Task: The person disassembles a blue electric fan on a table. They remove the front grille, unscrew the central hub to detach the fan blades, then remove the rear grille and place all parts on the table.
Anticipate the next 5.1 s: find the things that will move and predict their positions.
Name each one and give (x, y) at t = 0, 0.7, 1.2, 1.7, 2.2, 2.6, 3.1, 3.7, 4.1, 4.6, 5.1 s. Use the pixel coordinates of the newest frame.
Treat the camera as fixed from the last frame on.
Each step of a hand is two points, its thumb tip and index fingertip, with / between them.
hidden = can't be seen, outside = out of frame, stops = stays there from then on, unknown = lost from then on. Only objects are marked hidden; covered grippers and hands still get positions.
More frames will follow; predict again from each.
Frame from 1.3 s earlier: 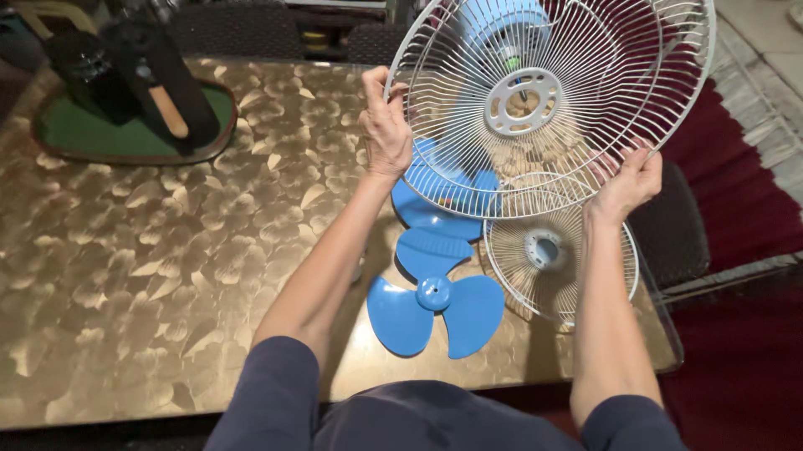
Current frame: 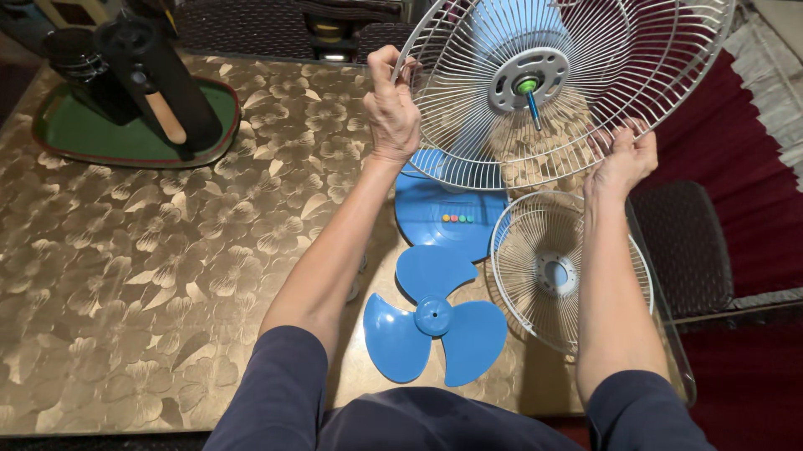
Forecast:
large wire rear fan grille: (542, 78) (538, 77) (525, 83) (527, 89) stops
white round blade cap: hidden hidden hidden (332, 299) (332, 299) (356, 268) (387, 227) (494, 196) (521, 188) (510, 188) (370, 290)
left hand: (399, 76)/(399, 56) (400, 81)/(394, 60) (397, 88)/(374, 45) (370, 161)/(355, 128) (342, 245)/(349, 241) (337, 260)/(341, 257) (344, 247)/(349, 245) (455, 203)/(465, 187) (451, 183)/(461, 169) (430, 204)/(443, 204) (357, 238)/(358, 241)
right hand: (626, 127)/(626, 121) (616, 127)/(615, 120) (587, 145)/(585, 148) (474, 194)/(474, 186) (351, 279)/(343, 273) (332, 302)/(324, 296) (396, 225)/(396, 219) (484, 210)/(492, 189) (511, 199)/(526, 174) (495, 203)/(510, 178) (365, 305)/(362, 283)

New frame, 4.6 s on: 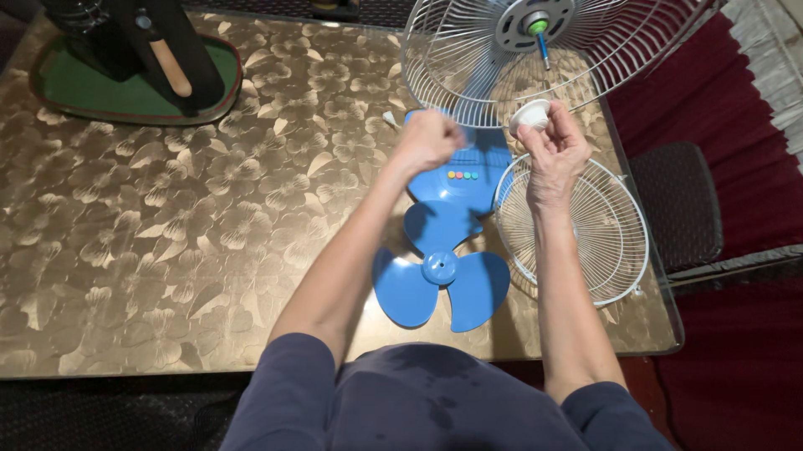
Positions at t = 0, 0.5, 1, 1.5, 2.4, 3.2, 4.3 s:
large wire rear fan grille: (542, 28) (542, 28) (542, 28) (542, 28) (542, 28) (542, 28) (557, 10)
white round blade cap: (532, 116) (382, 238) (379, 247) stops
white plastic ring nut: (361, 216) (361, 216) (361, 214) (372, 204) (556, 106) (577, 76) (552, 8)
left hand: (450, 137)/(463, 137) (371, 183)/(371, 187) (359, 189)/(365, 182) (360, 179)/(370, 172) (546, 108)/(551, 95) (486, 52)/(489, 47) (425, 38)/(427, 49)
right hand: (521, 125)/(536, 101) (381, 247)/(377, 227) (367, 230)/(363, 218) (373, 210)/(373, 199) (542, 122)/(582, 80) (554, 84)/(585, 58) (529, 20)/outside

